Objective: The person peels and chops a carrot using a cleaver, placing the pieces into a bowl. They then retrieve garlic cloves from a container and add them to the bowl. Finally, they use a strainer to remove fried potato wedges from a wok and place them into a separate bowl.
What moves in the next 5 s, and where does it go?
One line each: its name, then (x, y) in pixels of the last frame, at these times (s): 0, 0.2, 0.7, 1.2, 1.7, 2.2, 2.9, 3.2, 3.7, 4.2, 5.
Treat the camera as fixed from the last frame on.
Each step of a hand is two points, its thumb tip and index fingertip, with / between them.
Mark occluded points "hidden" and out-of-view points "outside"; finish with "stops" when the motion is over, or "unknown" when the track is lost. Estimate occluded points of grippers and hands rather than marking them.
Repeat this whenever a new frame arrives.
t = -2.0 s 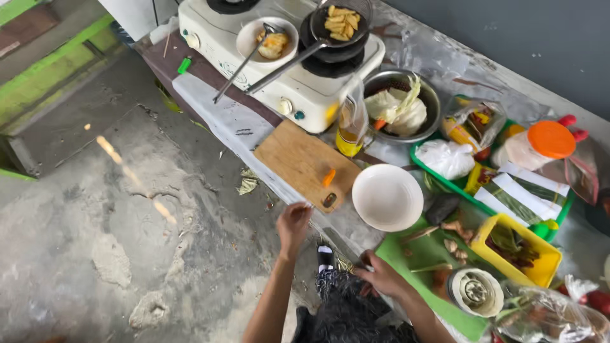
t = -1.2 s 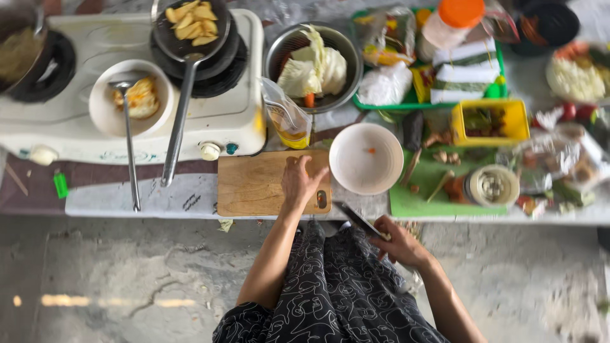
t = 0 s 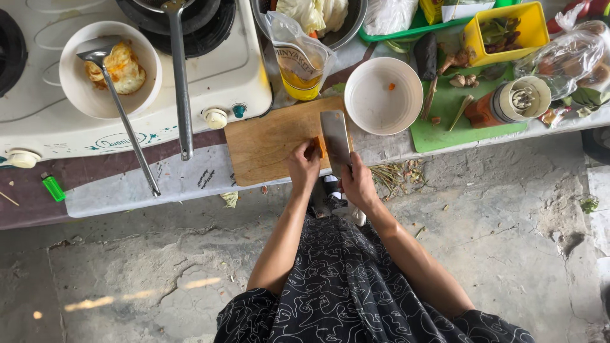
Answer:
steel cleaver with white-wrapped handle: (336, 146) (331, 146) (327, 147) (313, 144) (316, 132) (313, 145) (313, 143) (357, 130) (383, 140) (412, 138) (330, 138)
cut carrot chunk: hidden hidden hidden hidden hidden (324, 137) (324, 137) (324, 137) (327, 125) (373, 112) (392, 122)
cut carrot chunk: hidden hidden hidden hidden hidden hidden hidden (323, 143) (324, 138) (361, 112) (355, 103)
left hand: (317, 146)/(315, 140) (316, 148)/(314, 141) (316, 157)/(315, 149) (315, 157)/(315, 151) (314, 152)/(310, 149) (307, 156)/(306, 154) (305, 157)/(302, 152) (318, 161)/(309, 146) (324, 126)/(328, 120) (361, 107)/(351, 96) (318, 151)/(315, 140)
right hand: (343, 165)/(347, 156) (339, 166)/(344, 155) (342, 168)/(343, 153) (334, 167)/(334, 159) (330, 152)/(336, 139) (326, 168)/(330, 159) (326, 161)/(329, 156) (360, 150)/(359, 140) (383, 159)/(383, 156) (406, 159)/(408, 151) (341, 162)/(344, 151)

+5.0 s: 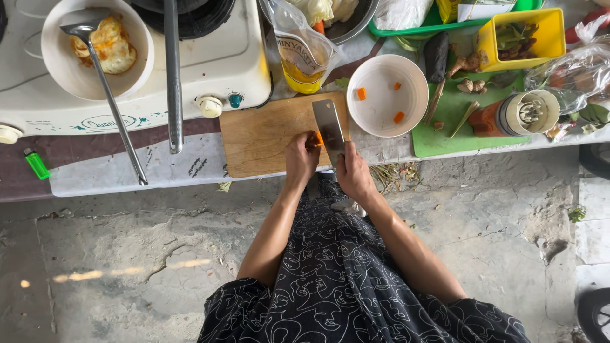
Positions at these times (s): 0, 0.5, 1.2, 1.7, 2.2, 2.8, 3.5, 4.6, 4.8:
steel cleaver with white-wrapped handle: (331, 131) (325, 130) (321, 128) (340, 127) (339, 135) (384, 152) (447, 143) (455, 96) (455, 96)
small peeled carrot: (317, 139) (315, 140) (311, 137) (308, 135) hidden hidden hidden (362, 89) (362, 89)
cut carrot chunk: hidden hidden hidden hidden hidden (333, 140) (344, 126) (403, 100) (403, 100)
left hand: (317, 144)/(315, 133) (316, 142)/(315, 135) (315, 143)/(315, 137) (314, 141)/(310, 129) (318, 125)/(328, 128) (305, 128)/(307, 131) (344, 127)/(341, 126) (384, 107)/(392, 105) (380, 111)/(386, 108)
right hand: (340, 157)/(345, 147) (335, 156)/(340, 148) (328, 158)/(334, 150) (345, 151)/(349, 134) (344, 153)/(339, 142) (378, 172)/(377, 166) (449, 162)/(446, 154) (603, 162)/(581, 166) (609, 67)/(603, 59)

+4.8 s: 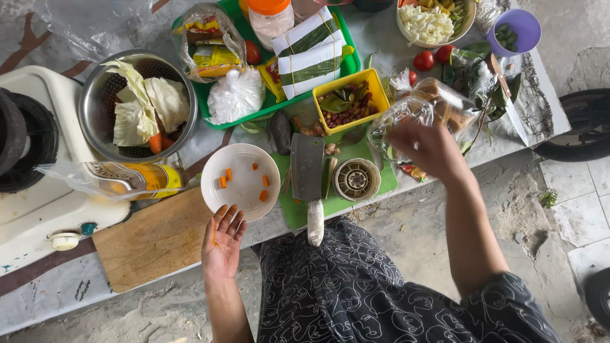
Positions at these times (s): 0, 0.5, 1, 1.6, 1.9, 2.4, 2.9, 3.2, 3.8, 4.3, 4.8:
dark green leaves: (336, 103) (354, 82) (363, 90) hidden hidden hidden hidden hidden hidden hidden hidden
left hand: (208, 219)/(225, 207) (198, 240)/(214, 225) (217, 245)/(224, 229) (263, 248)/(265, 234) (263, 250)/(264, 236) (289, 178)/(278, 160) (359, 109)/(363, 104) (352, 84)/(348, 77) (356, 111)/(351, 102) (356, 111)/(354, 110) (361, 89)/(356, 81)
right hand: (393, 143)/(390, 133) (351, 90)/(349, 78) (373, 109)/(370, 112) (357, 109)/(344, 97) (372, 98)/(355, 93) (364, 85)/(347, 74) (380, 90)/(373, 86) (376, 77)/(368, 68) (372, 104)/(374, 105) (382, 100)/(377, 99) (369, 89)/(368, 86)

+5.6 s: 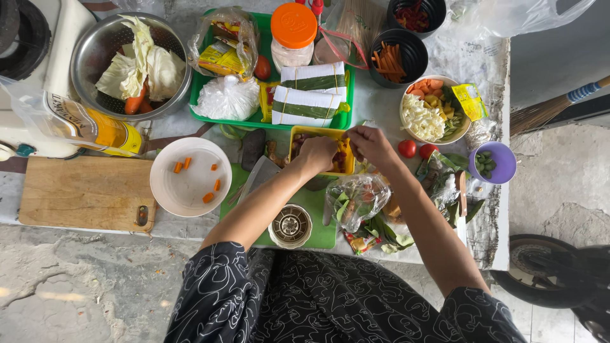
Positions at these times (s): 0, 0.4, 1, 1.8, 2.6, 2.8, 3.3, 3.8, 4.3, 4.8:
peeled garlic cloves: hidden hidden hidden hidden (351, 155) (341, 150) (220, 173) (213, 169) (205, 166) (205, 166)
peeled garlic cloves: hidden hidden hidden hidden hidden (320, 154) (201, 181) (197, 190) (193, 199) (193, 199)
left hand: (329, 160)/(328, 156) (325, 159)/(323, 153) (330, 164)/(332, 162) (344, 138)/(337, 133) (320, 156)/(328, 153) (315, 154)/(330, 144) (213, 182)/(199, 164) (217, 159)/(209, 145) (315, 160)/(316, 158) (320, 156)/(323, 151)
right hand: (348, 135)/(343, 139) (347, 156)/(347, 151) (341, 152)/(343, 150) (357, 124)/(349, 132) (353, 136)/(345, 138) (345, 134)/(336, 135) (232, 158)/(226, 156) (347, 130)/(343, 126) (337, 159)/(338, 157) (332, 168)/(330, 159)

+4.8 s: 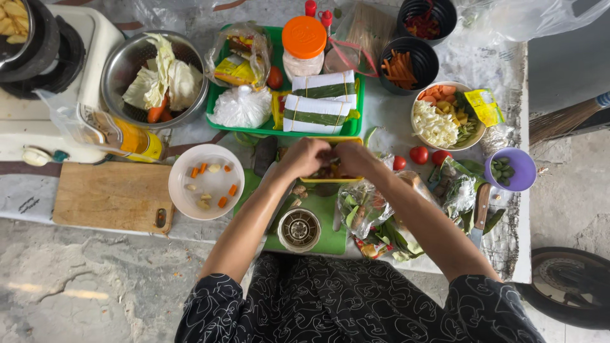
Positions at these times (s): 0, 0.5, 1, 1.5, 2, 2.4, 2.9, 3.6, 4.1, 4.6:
single peeled garlic clove: hidden hidden hidden hidden hidden hidden hidden (347, 142) (350, 152) (275, 172)
left hand: (324, 159)/(328, 154) (315, 148)/(319, 135) (345, 166)/(345, 155) (268, 163)/(266, 164) (233, 187)/(228, 180) (224, 194)/(222, 190) (217, 201)/(216, 197) (219, 195)/(217, 189) (211, 197)/(209, 191) (192, 213)/(187, 208)
right hand: (337, 170)/(335, 162) (344, 152)/(338, 145) (348, 153)/(350, 149) (343, 180)/(354, 168) (359, 166)/(351, 157) (355, 166)/(351, 157) (352, 164)/(350, 156) (357, 137)/(353, 130) (354, 145)/(350, 141) (274, 166)/(275, 164)

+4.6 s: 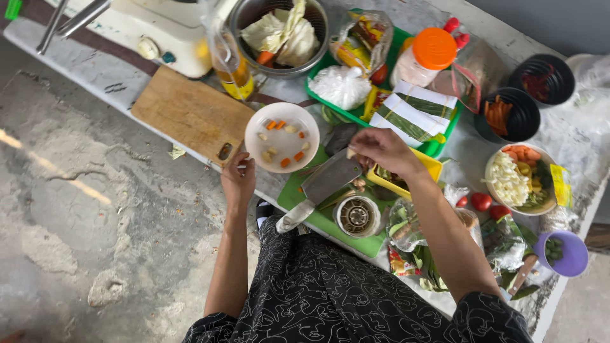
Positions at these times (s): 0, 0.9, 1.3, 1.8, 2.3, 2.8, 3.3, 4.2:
small peeled carrot: (271, 125) (252, 127) hidden hidden hidden hidden hidden hidden
cut carrot chunk: (285, 163) (267, 161) hidden hidden hidden hidden hidden hidden
cut carrot chunk: (280, 125) (262, 125) hidden hidden hidden hidden hidden hidden
cut carrot chunk: (299, 155) (283, 150) hidden hidden hidden hidden hidden hidden
white plastic bowl: (282, 137) (270, 134) (264, 139) (259, 132) stops
peeled garlic cloves: (291, 129) (267, 130) (254, 152) (252, 154) (252, 154) (252, 154) (252, 154) hidden
peeled garlic cloves: (269, 153) (249, 154) (247, 159) (252, 158) (252, 158) (252, 158) (252, 158) hidden
long metal spatula: (52, 1) (52, 1) (52, 1) (52, 1) (52, 1) (52, 1) outside outside
left hand: (252, 160)/(248, 155) (150, 203)/(155, 198) (139, 192)/(144, 188) (151, 186)/(154, 181) (126, 183)/(129, 181) (61, 145)/(71, 146) (26, 164)/(36, 172) (17, 161)/(28, 170)
right hand: (354, 146)/(353, 146) (299, 147)/(305, 135) (292, 156)/(301, 146) (275, 145)/(287, 140) (246, 132)/(250, 127) (3, 71)/(40, 62) outside outside

